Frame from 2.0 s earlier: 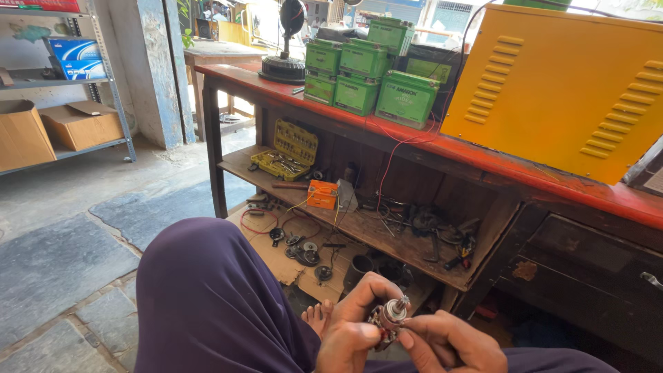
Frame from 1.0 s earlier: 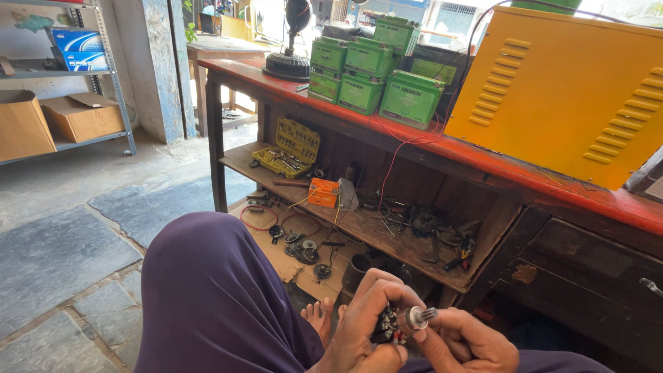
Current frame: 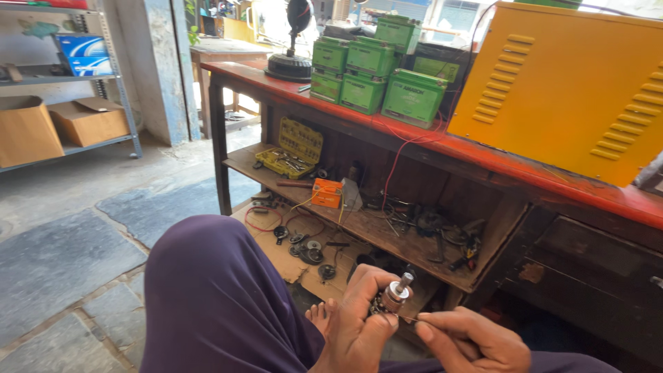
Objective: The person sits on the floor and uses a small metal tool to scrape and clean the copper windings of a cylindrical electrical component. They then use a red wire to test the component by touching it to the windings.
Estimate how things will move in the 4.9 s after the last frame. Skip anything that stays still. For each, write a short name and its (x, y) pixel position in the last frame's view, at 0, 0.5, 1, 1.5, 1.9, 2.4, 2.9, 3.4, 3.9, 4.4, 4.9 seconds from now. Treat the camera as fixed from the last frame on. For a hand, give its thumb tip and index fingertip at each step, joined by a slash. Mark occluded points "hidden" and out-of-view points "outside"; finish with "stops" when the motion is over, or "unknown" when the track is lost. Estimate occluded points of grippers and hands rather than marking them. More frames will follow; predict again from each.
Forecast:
cylindrical motor armature with copper windings: (390, 299) (337, 250) (170, 227) (148, 199) (173, 225) (220, 267) (251, 281) (244, 304) (193, 329) (194, 317) (195, 316)
flat brass-colored metal strip with holes: hidden hidden hidden hidden hidden (456, 200) (317, 284) (294, 303) (245, 312) (253, 302) (293, 320)
left hand: (385, 320)/(394, 296) (321, 276)/(339, 232) (172, 246)/(180, 209) (150, 226)/(161, 189) (167, 246)/(180, 217) (206, 284)/(245, 249) (240, 298)/(272, 261) (231, 330)/(262, 293) (195, 352)/(199, 313) (215, 326)/(188, 296) (206, 327)/(184, 301)
right hand: (424, 326)/(428, 314) (422, 257)/(411, 255) (495, 189)/(508, 182) (368, 239)/(370, 242) (360, 258)/(362, 259) (401, 234)/(389, 220) (300, 304)/(300, 282) (264, 311)/(269, 309) (233, 335)/(238, 332) (237, 321)/(240, 318) (276, 302)/(288, 276)

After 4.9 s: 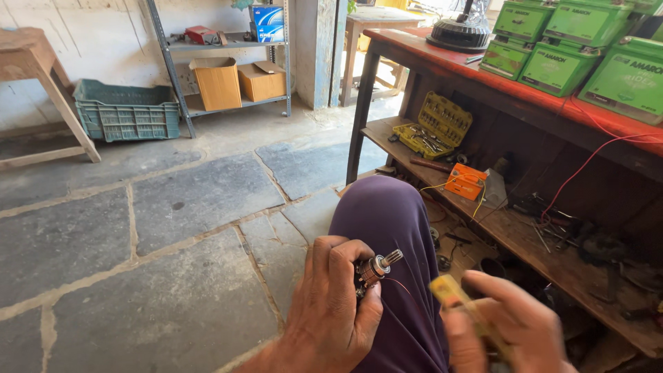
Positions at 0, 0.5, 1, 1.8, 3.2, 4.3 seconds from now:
flat brass-colored metal strip with holes: (468, 314) (397, 290) (462, 291) (396, 288) (396, 290) (401, 285)
right hand: (451, 288)/(468, 265) (398, 293)/(396, 275) (454, 281)/(463, 268) (394, 285)/(402, 280) (389, 289)/(403, 289) (393, 286)/(406, 282)

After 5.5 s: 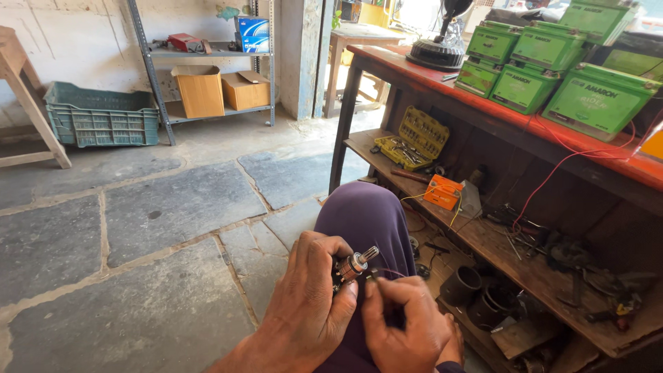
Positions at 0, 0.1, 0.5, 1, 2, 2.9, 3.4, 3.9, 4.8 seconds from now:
flat brass-colored metal strip with holes: (377, 282) (378, 281) (377, 280) (375, 279) (374, 276) (406, 262) (391, 267) (383, 266) (386, 263)
left hand: (351, 282)/(343, 256) (352, 281)/(342, 253) (356, 292)/(345, 253) (352, 291)/(344, 244) (355, 281)/(342, 229) stops
right hand: (370, 281)/(383, 283) (371, 283)/(384, 285) (371, 279)/(380, 277) (369, 281)/(379, 279) (369, 277)/(378, 279) (403, 260)/(408, 265) (387, 267)/(396, 271) (379, 268)/(387, 272) (387, 267)/(393, 271)

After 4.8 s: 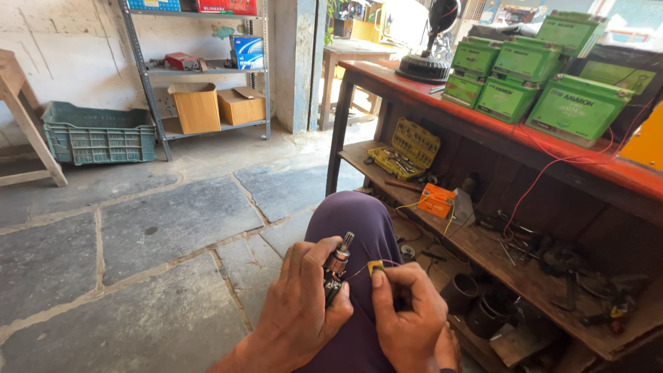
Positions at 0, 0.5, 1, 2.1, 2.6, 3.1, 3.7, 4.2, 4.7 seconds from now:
cylindrical motor armature with copper windings: (335, 268) (334, 273) (335, 271) (334, 283) (335, 293) (301, 265) (296, 272) stops
flat brass-colored metal strip with holes: (377, 273) (366, 285) (380, 274) (421, 300) (397, 321) (448, 300) (352, 297) (350, 285) (371, 276)
left hand: (345, 290)/(330, 241) (344, 292)/(329, 241) (344, 293)/(330, 243) (346, 307)/(341, 252) (346, 319)/(344, 278) (331, 281)/(318, 258) (328, 282)/(313, 265) stops
right hand: (378, 276)/(384, 280) (370, 285)/(379, 286) (381, 280)/(388, 282) (383, 309)/(395, 300) (396, 306)/(397, 323) (441, 304)/(457, 283) (356, 302)/(365, 294) (354, 295)/(366, 281) (367, 283)/(375, 280)

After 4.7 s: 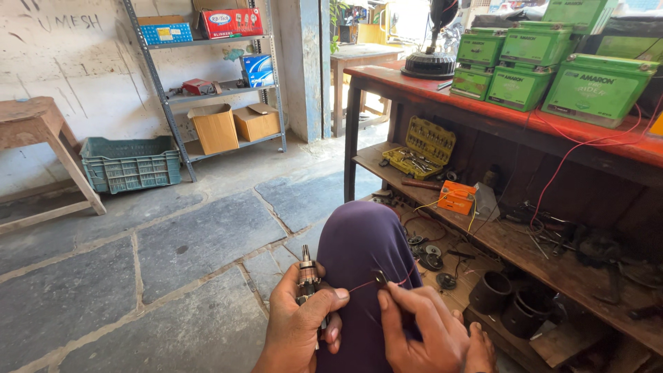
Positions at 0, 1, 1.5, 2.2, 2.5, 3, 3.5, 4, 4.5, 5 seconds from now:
flat brass-colored metal strip with holes: (383, 284) (373, 291) (372, 297) (384, 298) (385, 283) (377, 293) (376, 289) (395, 289) (403, 284) (366, 300)
right hand: (379, 292)/(388, 288) (373, 296)/(382, 291) (372, 299)/(382, 295) (382, 302)/(393, 303) (385, 292)/(393, 295) (376, 297)/(384, 300) (379, 292)/(386, 299) (391, 296)/(398, 297) (398, 290)/(405, 294) (376, 304)/(385, 305)

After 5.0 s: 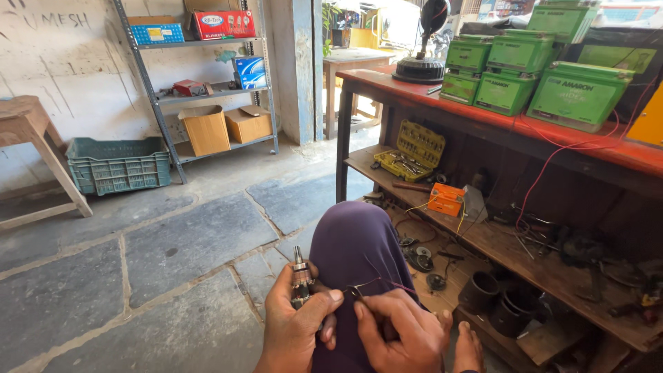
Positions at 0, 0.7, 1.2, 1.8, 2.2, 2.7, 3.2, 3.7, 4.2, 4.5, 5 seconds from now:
cylindrical motor armature with copper windings: (300, 283) (301, 284) (300, 283) (299, 286) (337, 335) (343, 349) (336, 323) (333, 311) (416, 296) (437, 276) (425, 273)
flat brass-colored metal strip with holes: (357, 298) (359, 296) (404, 270) (396, 276) (433, 278) (392, 289) (627, 220) outside hidden hidden hidden
left hand: (334, 296)/(319, 279) (334, 295)/(318, 279) (333, 296)/(318, 280) (333, 297)/(317, 280) (363, 319)/(343, 303) (353, 332)/(343, 324) (401, 332)/(399, 310) (418, 319)/(416, 304) (443, 302)/(431, 268) (463, 309)/(457, 272) (454, 308)/(444, 273)
right hand: (367, 302)/(376, 303) (365, 304)/(372, 302) (395, 279)/(402, 281) (389, 287)/(396, 286) (428, 280)/(433, 284) (387, 303)/(392, 302) (642, 219)/(637, 223) outside outside (640, 144)/(596, 150) (486, 313)/(490, 294)

